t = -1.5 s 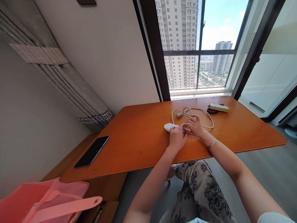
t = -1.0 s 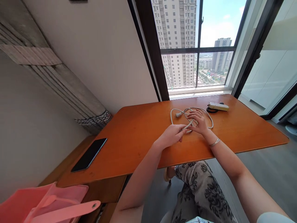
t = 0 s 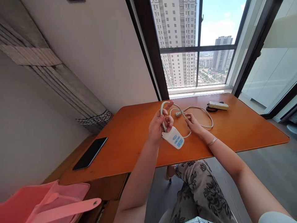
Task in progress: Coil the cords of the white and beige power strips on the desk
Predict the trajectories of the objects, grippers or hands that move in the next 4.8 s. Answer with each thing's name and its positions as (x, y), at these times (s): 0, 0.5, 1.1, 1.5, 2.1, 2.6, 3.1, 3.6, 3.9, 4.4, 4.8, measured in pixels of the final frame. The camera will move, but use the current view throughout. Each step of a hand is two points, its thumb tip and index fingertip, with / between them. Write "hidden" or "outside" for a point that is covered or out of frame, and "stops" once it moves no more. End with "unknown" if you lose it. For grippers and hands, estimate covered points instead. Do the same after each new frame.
white power strip with cord: (174, 138) (176, 132) (180, 126) (186, 131) (185, 166) (187, 169) (184, 160) (180, 146) (179, 150) (185, 168) (189, 185)
left hand: (166, 114)/(166, 116) (176, 117)/(177, 113) (186, 127)/(187, 125) (188, 132)/(191, 133) (187, 138)/(187, 143) (161, 119)/(162, 134) (151, 122)/(158, 136) (167, 138)/(172, 139) (167, 133)/(173, 134) (181, 134)/(181, 140) (181, 131)/(180, 147)
right hand: (184, 119)/(185, 117) (183, 125)/(179, 119) (188, 138)/(183, 135) (192, 140)/(186, 131) (188, 136)/(191, 134) (194, 134)/(190, 124) (194, 143)/(187, 136) (194, 145)/(188, 135) (196, 144)/(191, 138) (184, 151)/(178, 145) (186, 142)/(181, 127)

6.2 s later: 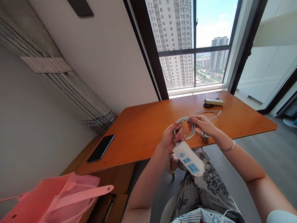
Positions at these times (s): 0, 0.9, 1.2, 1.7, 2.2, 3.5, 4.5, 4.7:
white power strip with cord: (188, 159) (189, 159) (190, 157) (188, 148) (185, 145) (188, 167) stops
left hand: (179, 119)/(176, 130) (178, 117)/(177, 133) (168, 116)/(171, 131) (160, 115)/(165, 130) (170, 121)/(170, 134) (178, 129)/(182, 140) (171, 121)/(171, 135) (170, 121)/(173, 136)
right hand: (189, 117)/(189, 126) (188, 118)/(181, 122) (193, 120)/(185, 125) (191, 125)/(187, 123) (188, 136)/(181, 128) (183, 130)/(175, 124) (192, 127)/(185, 128) (193, 126)/(189, 130)

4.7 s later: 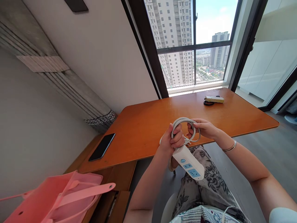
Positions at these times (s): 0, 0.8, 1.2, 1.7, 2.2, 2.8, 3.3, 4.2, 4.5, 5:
white power strip with cord: (188, 163) (189, 169) (190, 161) (180, 141) (179, 145) (175, 176) (188, 161) (185, 152) (185, 176) (188, 170)
left hand: (170, 119)/(173, 134) (174, 126)/(176, 140) (166, 122)/(171, 137) (151, 123)/(163, 131) (186, 128)/(185, 131) (193, 156)/(193, 163) (157, 120)/(163, 135) (185, 130)/(189, 135) (189, 149)/(191, 158) (173, 132)/(176, 139)
right hand: (193, 124)/(189, 129) (194, 117)/(195, 134) (189, 124)/(186, 133) (190, 135)/(187, 132) (187, 139)/(183, 139) (190, 158)/(187, 139) (188, 130)/(185, 125) (189, 143)/(191, 143) (187, 153)/(187, 135) (192, 128)/(184, 120)

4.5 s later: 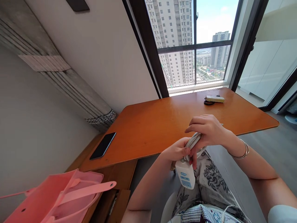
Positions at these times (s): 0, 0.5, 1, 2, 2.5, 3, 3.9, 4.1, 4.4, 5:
white power strip with cord: (186, 175) (188, 168) (188, 171) (190, 146) (197, 132) (193, 129) (197, 121) (198, 117) (198, 118) (198, 121)
left hand: (189, 148)/(191, 157) (174, 130)/(176, 138) (176, 125)/(177, 137) (173, 115)/(176, 122) (179, 120)/(180, 126) (182, 125)/(186, 127) (176, 124)/(183, 126) (187, 134)/(187, 124) (184, 128)/(185, 127) (179, 122)/(181, 128)
right hand: (187, 151)/(188, 134) (192, 127)/(184, 119) (193, 128)/(192, 132) (191, 159)/(188, 148) (203, 135)/(205, 117) (199, 128)/(188, 121) (201, 116)/(196, 122) (203, 114)/(197, 116) (201, 116)/(195, 117) (199, 123)/(197, 123)

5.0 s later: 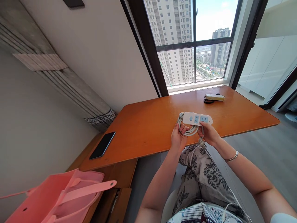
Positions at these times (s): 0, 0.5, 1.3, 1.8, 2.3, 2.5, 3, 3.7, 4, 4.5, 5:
white power strip with cord: (197, 120) (197, 121) (195, 126) (197, 122) (195, 127) (193, 128) (194, 130) (192, 128) (197, 127) (201, 124) (199, 125)
left hand: (179, 121)/(180, 127) (185, 122)/(182, 121) (174, 115)/(179, 125) (176, 117)/(183, 120) unknown
right hand: (199, 122)/(196, 122) (198, 125)/(197, 124) (197, 131)/(196, 130) (199, 125)/(198, 124) (195, 135)/(195, 130) (204, 126)/(194, 129) (202, 126)/(195, 125) (209, 129)/(194, 128) (198, 127)/(194, 126) (202, 121)/(199, 121) (198, 125)/(197, 123)

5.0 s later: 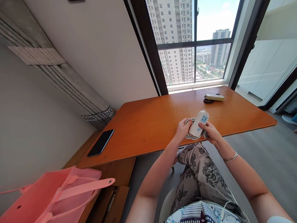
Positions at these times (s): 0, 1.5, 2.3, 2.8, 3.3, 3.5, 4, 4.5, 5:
white power strip with cord: (199, 124) (223, 109) stops
left hand: (195, 119)/(194, 121) (191, 128)/(192, 126) (191, 129)/(193, 129) (192, 129)/(194, 130) (192, 130)/(190, 124) stops
right hand: (198, 124)/(197, 123) (221, 107)/(225, 110) (223, 108)/(228, 106) (219, 111)/(220, 107) (195, 127)/(196, 120) unknown

